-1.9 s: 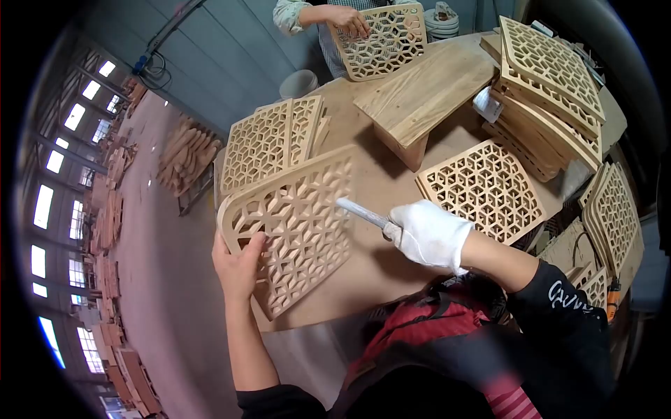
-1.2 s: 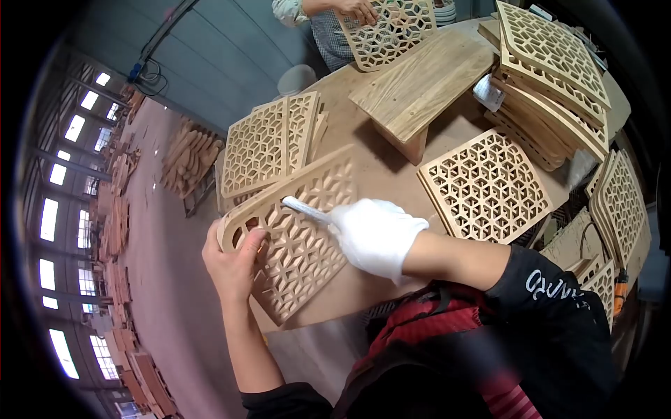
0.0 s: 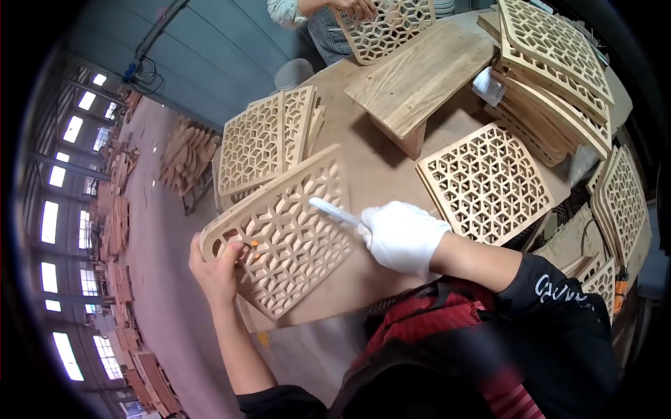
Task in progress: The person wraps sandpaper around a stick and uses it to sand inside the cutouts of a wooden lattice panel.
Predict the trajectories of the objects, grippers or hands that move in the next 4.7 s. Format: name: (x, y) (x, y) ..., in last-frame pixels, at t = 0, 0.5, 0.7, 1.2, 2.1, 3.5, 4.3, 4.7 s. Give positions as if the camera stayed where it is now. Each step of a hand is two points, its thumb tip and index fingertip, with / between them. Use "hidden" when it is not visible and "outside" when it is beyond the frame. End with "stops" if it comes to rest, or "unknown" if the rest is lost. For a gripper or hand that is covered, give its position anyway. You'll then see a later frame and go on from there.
wooden lattice panel: (287, 233) (294, 238) (288, 238) (298, 229) (288, 214) (302, 216) (314, 219) (321, 226)
sandpaper-wrapped stick: (344, 217) (316, 192) (351, 221) (371, 254) (333, 243) (332, 242) (386, 270) (343, 269)
left hand: (236, 241)/(222, 232) (261, 239)/(239, 233) (246, 237)/(228, 235) (258, 225)/(238, 218) (262, 199)/(246, 192) (270, 191)/(251, 177) (275, 198)/(254, 185) (287, 197)/(264, 185)
right hand: (369, 231)/(374, 234) (334, 209)/(338, 208) (368, 234)/(380, 238) (384, 266)/(395, 269) (360, 260)/(357, 257) (356, 264)/(338, 243) (401, 283)/(395, 275) (372, 286)/(370, 285)

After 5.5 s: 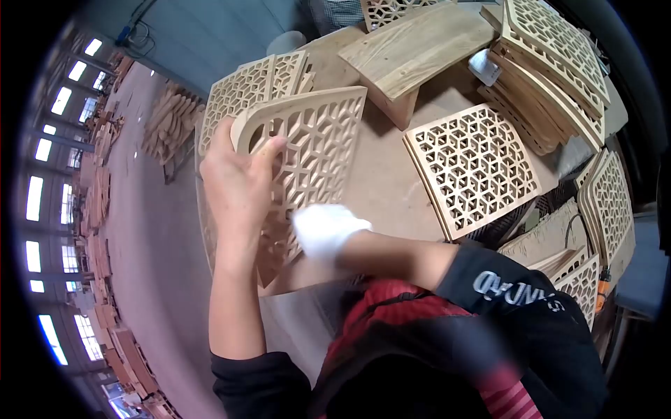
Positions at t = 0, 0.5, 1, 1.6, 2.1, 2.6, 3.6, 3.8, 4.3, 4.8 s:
wooden lattice panel: (303, 173) (301, 167) (275, 179) (271, 206) (273, 204) (282, 200) (267, 193) (290, 216) (329, 233) (330, 220)
sandpaper-wrapped stick: (295, 217) (291, 209) (392, 205) (384, 201) (380, 196) (394, 188) (403, 184) (398, 172) (413, 166) (412, 162)
left hand: (280, 141)/(255, 125) (276, 129)/(251, 114) (212, 183)/(200, 171) (209, 233)/(198, 220) (214, 234)/(204, 222) (225, 241)/(206, 230) (183, 234)/(184, 225) (206, 227)/(218, 223) (262, 232)/(277, 228) (281, 234)/(294, 234)
right hand: (327, 248)/(319, 239) (319, 241)/(311, 234) (401, 215)/(408, 226) (391, 213)/(391, 224) (386, 205)/(388, 219) (396, 193)/(395, 209) (397, 173)/(393, 179) (396, 166)/(386, 174) (414, 155)/(404, 162) (415, 146)/(396, 154)

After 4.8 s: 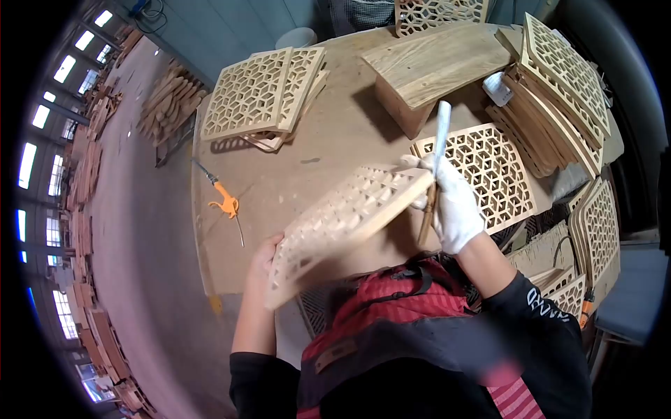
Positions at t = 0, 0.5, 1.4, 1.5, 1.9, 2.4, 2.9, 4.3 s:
wooden lattice panel: (341, 220) (317, 169) (319, 194) (319, 196) (304, 195) (288, 205) (280, 183) (296, 186)
sandpaper-wrapped stick: (435, 171) (387, 114) (421, 197) (419, 198) (417, 206) (414, 207) (417, 203) (380, 111)
left hand: (283, 229)/(296, 231) (287, 214)/(272, 196) (248, 219)/(243, 209) (250, 219)/(247, 211) (235, 200)/(238, 201) (210, 188)/(214, 199) (199, 185)/(200, 187) (235, 232)/(204, 209)
right hand: (440, 156)/(420, 162) (384, 102)/(373, 107) (418, 187)/(410, 190) (417, 187)/(406, 191) (418, 193)/(410, 198) (411, 195)/(410, 203) (417, 187)/(409, 194) (372, 97)/(364, 104)

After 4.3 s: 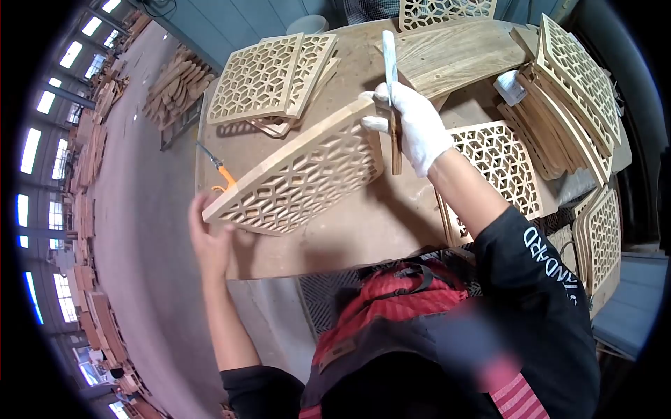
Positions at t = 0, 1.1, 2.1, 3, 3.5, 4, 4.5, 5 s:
wooden lattice panel: (302, 173) (308, 159) (300, 148) stops
sandpaper-wrapped stick: (393, 100) (350, 171) (338, 167) (350, 177) (358, 161) (341, 168) (343, 165) (342, 176)
left hand: (237, 218)/(207, 194) (310, 143)/(295, 121) (298, 143)/(283, 128) (291, 138)/(280, 120) (295, 143)/(283, 125) (318, 155)/(295, 101) (326, 155)/(294, 107) (318, 157)/(290, 108)
right hand: (385, 86)/(377, 92) (358, 178)/(359, 187) (338, 171)/(326, 161) (363, 185)/(353, 186) (373, 165)/(370, 160) (352, 172)/(342, 178) (347, 157)/(335, 168) (346, 169)/(341, 182)

